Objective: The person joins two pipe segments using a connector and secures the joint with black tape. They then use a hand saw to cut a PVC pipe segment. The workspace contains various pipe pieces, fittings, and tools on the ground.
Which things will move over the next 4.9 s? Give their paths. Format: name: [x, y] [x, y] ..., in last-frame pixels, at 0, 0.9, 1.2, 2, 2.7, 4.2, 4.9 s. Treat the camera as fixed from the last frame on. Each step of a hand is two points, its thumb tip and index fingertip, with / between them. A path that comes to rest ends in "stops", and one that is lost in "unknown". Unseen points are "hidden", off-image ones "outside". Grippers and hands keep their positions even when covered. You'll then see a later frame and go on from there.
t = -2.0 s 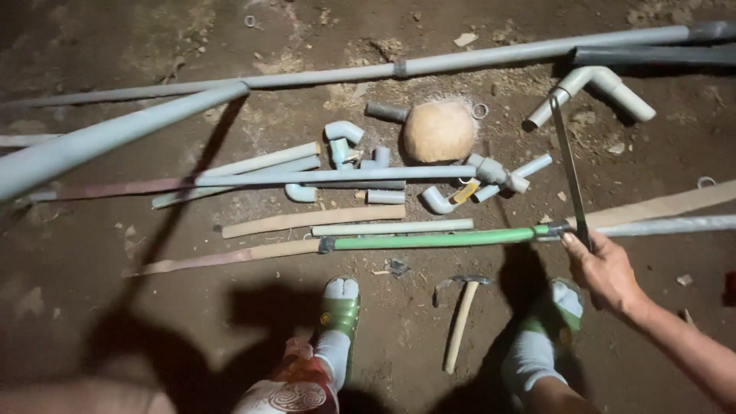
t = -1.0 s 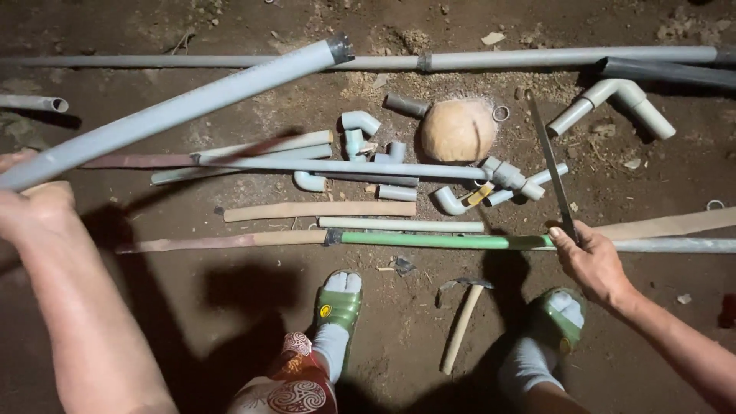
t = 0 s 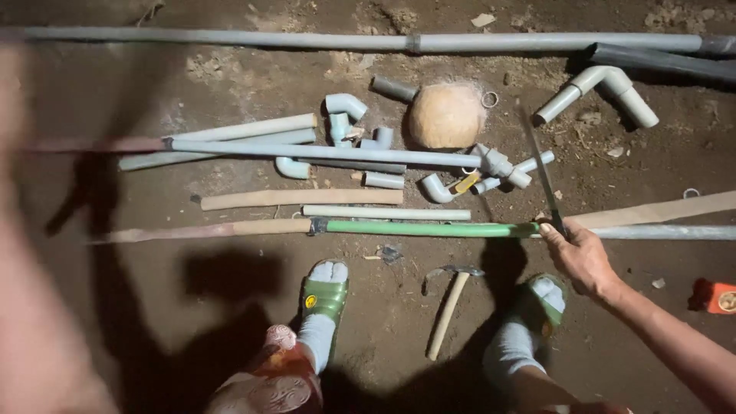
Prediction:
hacksaw blade: [541, 170] [573, 200] [561, 200] [549, 194] [554, 167] [490, 154] [491, 123]
long light gray PVC pipe: hidden [292, 101] [282, 98] [263, 120] [264, 138] [261, 120] [256, 120]
right hand: [547, 231]/[541, 237] [582, 260]/[580, 263] [567, 248]/[565, 256] [557, 234]/[556, 234] [573, 213]/[564, 193] [492, 185]/[494, 170] [491, 162]/[493, 144]

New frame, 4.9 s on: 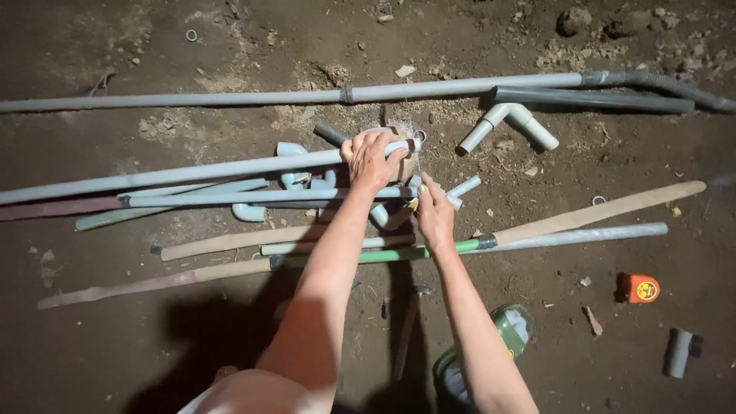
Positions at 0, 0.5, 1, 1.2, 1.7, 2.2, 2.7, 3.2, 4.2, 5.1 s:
hacksaw blade: [417, 159] [413, 147] [412, 139] [418, 173] [419, 177] [419, 166] [417, 153] [414, 143] stops
right hand: [422, 192]/[423, 176] [420, 188]/[421, 171] [417, 180]/[419, 163] [423, 209]/[424, 194] [423, 205]/[424, 189] [423, 199]/[425, 183] [419, 189]/[421, 173] stops

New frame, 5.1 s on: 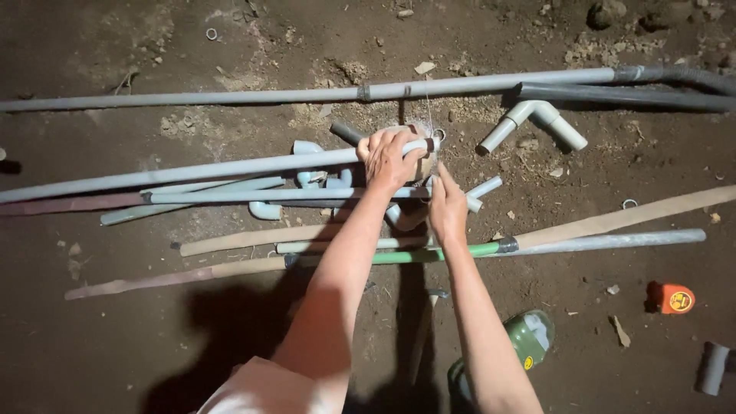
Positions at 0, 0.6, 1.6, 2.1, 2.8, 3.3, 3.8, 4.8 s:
hacksaw blade: [434, 143] [439, 185] [432, 142] [432, 144] [437, 172] [441, 150] [465, 148] [435, 159]
right hand: [436, 184]/[439, 167] [438, 218]/[441, 200] [434, 179]/[438, 164] [434, 185]/[437, 168] [437, 199]/[440, 181] [454, 171]/[445, 172] [460, 204]/[466, 183] [437, 198]/[438, 182]

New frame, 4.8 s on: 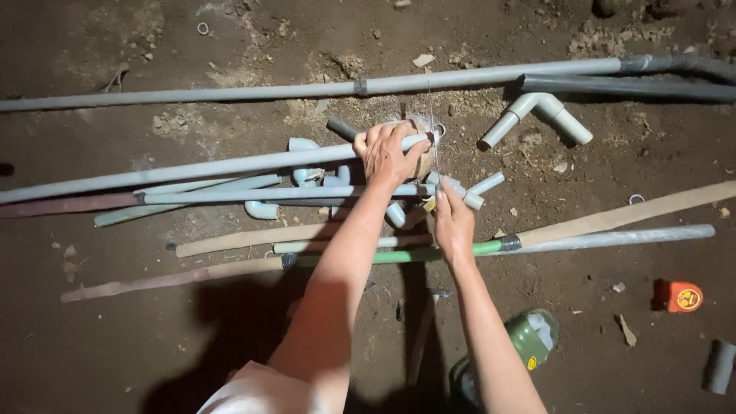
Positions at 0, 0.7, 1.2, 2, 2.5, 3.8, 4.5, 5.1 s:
hacksaw blade: [436, 152] [436, 139] [435, 133] [441, 162] [443, 169] [436, 150] [435, 136] [432, 130]
right hand: [439, 192]/[440, 175] [439, 185]/[440, 168] [437, 175]/[440, 157] [442, 200]/[446, 183] [443, 205]/[446, 187] [438, 193]/[441, 175] [437, 179]/[439, 163] [436, 171]/[437, 152]

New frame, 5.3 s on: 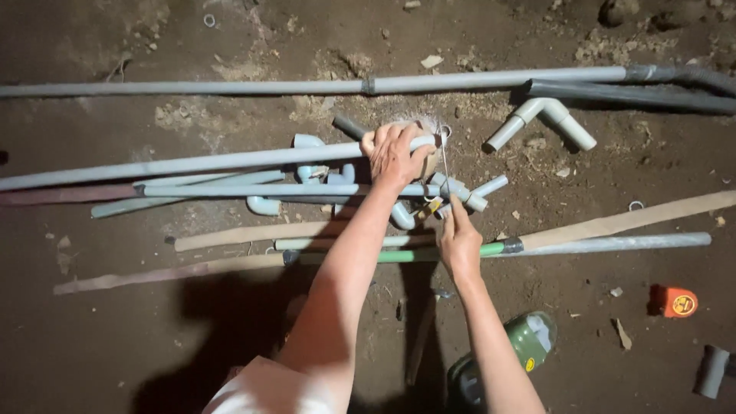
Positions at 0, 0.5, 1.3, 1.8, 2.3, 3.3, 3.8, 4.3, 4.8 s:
hacksaw blade: [446, 175] [449, 176] [444, 147] [443, 167] [445, 181] [447, 176] [448, 172] [445, 169] [437, 137]
right hand: [447, 216]/[449, 197] [449, 215]/[451, 197] [443, 193]/[446, 173] [444, 203]/[446, 185] [444, 209]/[447, 191] [447, 217]/[451, 199] [444, 209]/[447, 191] [445, 206]/[448, 188] [436, 171]/[441, 155]

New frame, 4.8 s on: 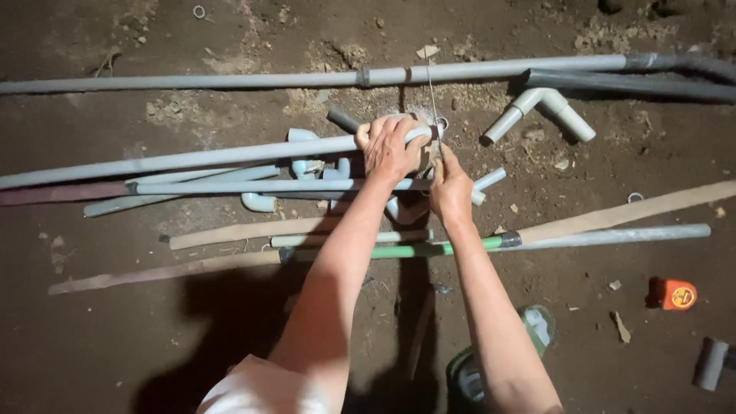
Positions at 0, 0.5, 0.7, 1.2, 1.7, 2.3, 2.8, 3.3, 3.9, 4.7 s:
hacksaw blade: [437, 129] [440, 136] [440, 134] [440, 135] [435, 123] [446, 173] [446, 176] [445, 175] [439, 169] [439, 171]
right hand: [436, 163]/[440, 147] [440, 181]/[442, 166] [437, 177]/[441, 161] [436, 178]/[441, 162] [433, 158]/[436, 145] [443, 214]/[449, 200] [443, 215]/[448, 201] [441, 215]/[448, 202] [437, 200]/[444, 186] [443, 201]/[443, 186]

